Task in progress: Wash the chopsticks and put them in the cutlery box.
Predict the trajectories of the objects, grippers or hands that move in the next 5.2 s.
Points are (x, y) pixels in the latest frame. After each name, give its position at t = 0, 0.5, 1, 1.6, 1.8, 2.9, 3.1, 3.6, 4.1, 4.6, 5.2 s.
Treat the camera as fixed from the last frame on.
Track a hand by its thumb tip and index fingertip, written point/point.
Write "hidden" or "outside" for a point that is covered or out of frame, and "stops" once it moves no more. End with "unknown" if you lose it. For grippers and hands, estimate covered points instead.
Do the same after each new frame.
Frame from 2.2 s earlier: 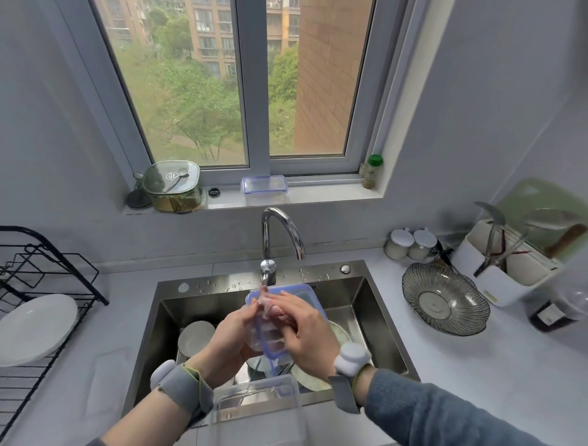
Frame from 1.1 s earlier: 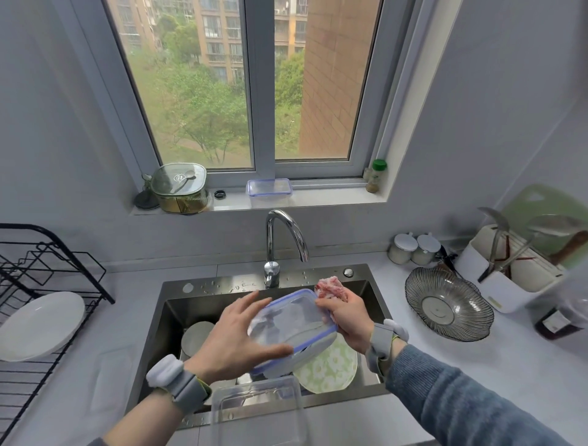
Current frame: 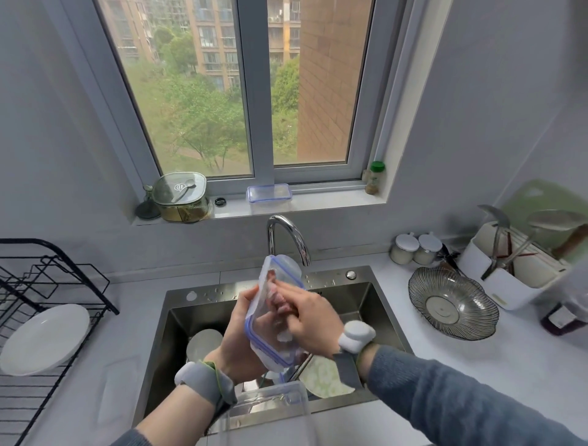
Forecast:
large clear lid with blue rim: (276, 313) (271, 307) (275, 311) (276, 318) (269, 306) (274, 320) (265, 310) (268, 316) (262, 300) (269, 295) (271, 292)
pink dishcloth: (277, 299) (262, 324) (283, 319) (297, 299) (277, 339) (276, 291) (256, 336) (304, 308) (270, 328) (266, 287) (294, 273)
left hand: (263, 286)/(303, 305) (257, 279)/(290, 300) (262, 285)/(301, 307) (263, 291)/(303, 303) (254, 285)/(291, 300) (255, 294)/(296, 306) (247, 284)/(280, 302) (257, 291)/(296, 301) (245, 280)/(289, 295) (251, 272)/(292, 289) (257, 272)/(300, 280)
right hand: (289, 311)/(270, 281) (278, 336)/(252, 312) (288, 332)/(292, 338) (298, 307)/(300, 309) (280, 347)/(290, 352) (273, 303)/(262, 291) (259, 348)/(242, 334) (307, 296)/(309, 305) (271, 335)/(257, 330) (266, 303)/(254, 290) (297, 272)/(287, 267)

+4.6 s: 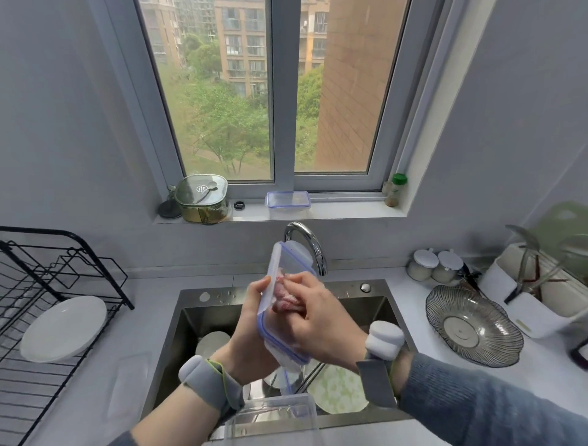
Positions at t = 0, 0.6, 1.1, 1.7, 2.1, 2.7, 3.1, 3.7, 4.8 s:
large clear lid with blue rim: (287, 303) (289, 300) (282, 298) (277, 298) (285, 335) (283, 420) (290, 429) (273, 429) (278, 433)
large clear plastic container: (272, 424) (272, 424) (272, 424) (272, 424) (272, 424) (272, 424) (272, 424) (272, 424) outside
pink dishcloth: (286, 295) (313, 283) (279, 303) (286, 325) (325, 375) outside stops
left hand: (270, 278)/(310, 299) (277, 279)/(318, 291) (268, 271)/(310, 296) (276, 281)/(304, 301) (294, 372)/(271, 304) outside/(280, 374) outside/(281, 378) (238, 424)/(222, 422) (247, 423)/(239, 406)
right hand: (284, 312)/(272, 297) (315, 282)/(305, 276) (283, 310)/(264, 282) (293, 337)/(291, 343) (338, 383)/(333, 392) (341, 417)/(334, 390) (319, 425)/(326, 407) (310, 428)/(320, 413) (316, 425)/(320, 403)

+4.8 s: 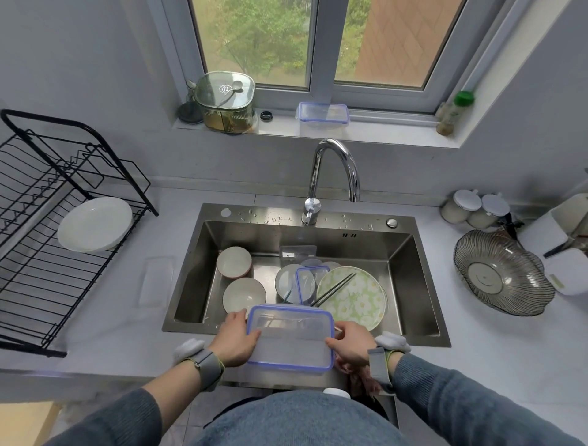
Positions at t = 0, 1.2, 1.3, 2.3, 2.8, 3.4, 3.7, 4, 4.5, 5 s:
large clear lid with blue rim: (290, 338) (297, 339) (296, 328) (394, 95) (412, 117) (400, 110) stops
large clear plastic container: (289, 351) (295, 350) (296, 336) (399, 99) (415, 122) (398, 122) stops
pink dishcloth: (356, 375) (356, 375) (356, 375) (356, 375) (356, 375) (356, 375) (356, 375) (356, 375) (356, 375) (366, 350)
left hand: (263, 327)/(256, 312) (278, 366)/(284, 293) (277, 352)/(284, 277) (387, 115)/(382, 38) (409, 129)/(408, 81) (397, 123)/(408, 95) (401, 150)/(425, 132) (344, 252)/(359, 241) (299, 319)/(299, 311) (315, 312)/(308, 300)
right hand: (326, 338)/(331, 321) (312, 378)/(317, 306) (312, 359)/(320, 286) (422, 115)/(434, 61) (431, 132)/(442, 98) (433, 127)/(427, 95) (420, 151)/(416, 124) (393, 245)/(385, 222) (355, 346)/(357, 320) (368, 322)/(368, 319)

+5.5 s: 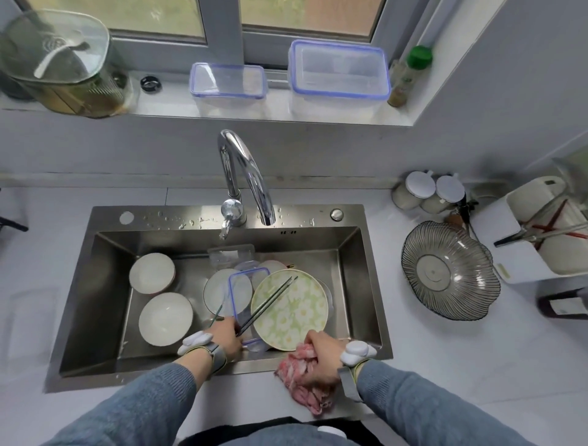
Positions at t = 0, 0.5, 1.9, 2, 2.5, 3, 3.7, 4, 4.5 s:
pink dishcloth: (304, 378) (301, 367) (212, 351) (246, 335) (275, 306) (202, 325) (194, 316) (201, 312) (177, 343)
pair of black chopsticks: (266, 306) (263, 293) (235, 311) (249, 308) (246, 277) (236, 315) (232, 326) (231, 308) (188, 254)
left hand: (241, 339)/(239, 333) (233, 316)/(236, 332) (192, 366)/(186, 398) (193, 370)/(191, 404) (192, 345)/(202, 365) (213, 352)/(225, 354) (221, 342)/(232, 341) (212, 324)/(223, 329) (187, 303)/(190, 301)
right hand: (302, 376)/(310, 347) (290, 361)/(298, 349) (249, 323)/(224, 308) (276, 312)/(249, 298) (297, 288)/(285, 270) (212, 307)/(197, 296) (209, 304)/(208, 288) (226, 296)/(210, 279) (203, 333)/(197, 323)

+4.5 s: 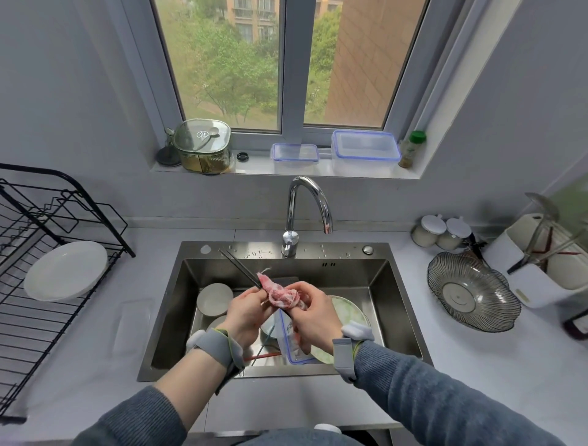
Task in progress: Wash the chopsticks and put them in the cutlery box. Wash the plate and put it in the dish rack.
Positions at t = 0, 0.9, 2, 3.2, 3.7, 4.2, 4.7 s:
pink dishcloth: (281, 294) (295, 289) (405, 373) hidden hidden hidden (443, 382)
pair of black chopsticks: (253, 276) (289, 307) (329, 333) (543, 233) (566, 253) (545, 251) (545, 251)
left hand: (272, 289)/(274, 287) (290, 307)/(295, 323) (317, 329)/(317, 339) (495, 247)/(489, 243) (479, 249)/(474, 246) (450, 255)/(449, 254) (370, 320)/(365, 315)
right hand: (288, 304)/(284, 296) (298, 291)/(294, 286) (408, 362)/(412, 370) (575, 217)/(575, 231) (587, 244)/(585, 251) (557, 255)/(570, 265) (438, 327)/(434, 325)

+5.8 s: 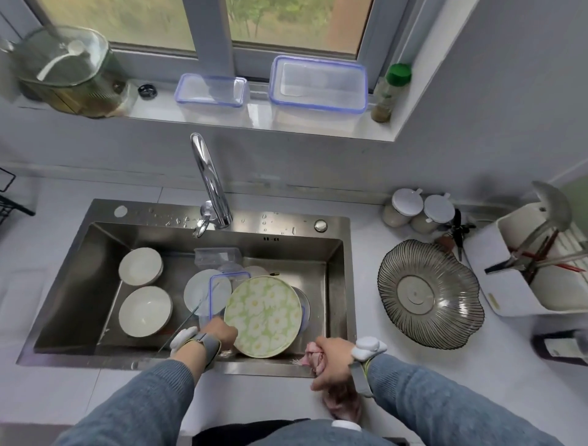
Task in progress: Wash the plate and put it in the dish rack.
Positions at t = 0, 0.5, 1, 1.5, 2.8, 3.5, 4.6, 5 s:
pink dishcloth: (329, 379) (328, 375) (330, 385) (307, 359) (200, 296) (189, 301) (114, 273) (121, 318)
green floral plate: (263, 316) (267, 314) (257, 309) (225, 314) (140, 283) (130, 283) (139, 307) (132, 285)
left hand: (230, 334)/(227, 329) (232, 328)/(237, 319) (217, 328)/(224, 321) (182, 338)/(190, 326) (89, 290)/(95, 286) (96, 263)/(94, 259) (92, 287)/(123, 260) (74, 272)/(104, 246)
right hand: (313, 387)/(317, 355) (322, 380)/(315, 359) (324, 382)/(322, 365) (298, 340)/(300, 338) (228, 295)/(216, 289) (211, 292)/(204, 288) (131, 289)/(133, 262) (141, 325)/(138, 310)

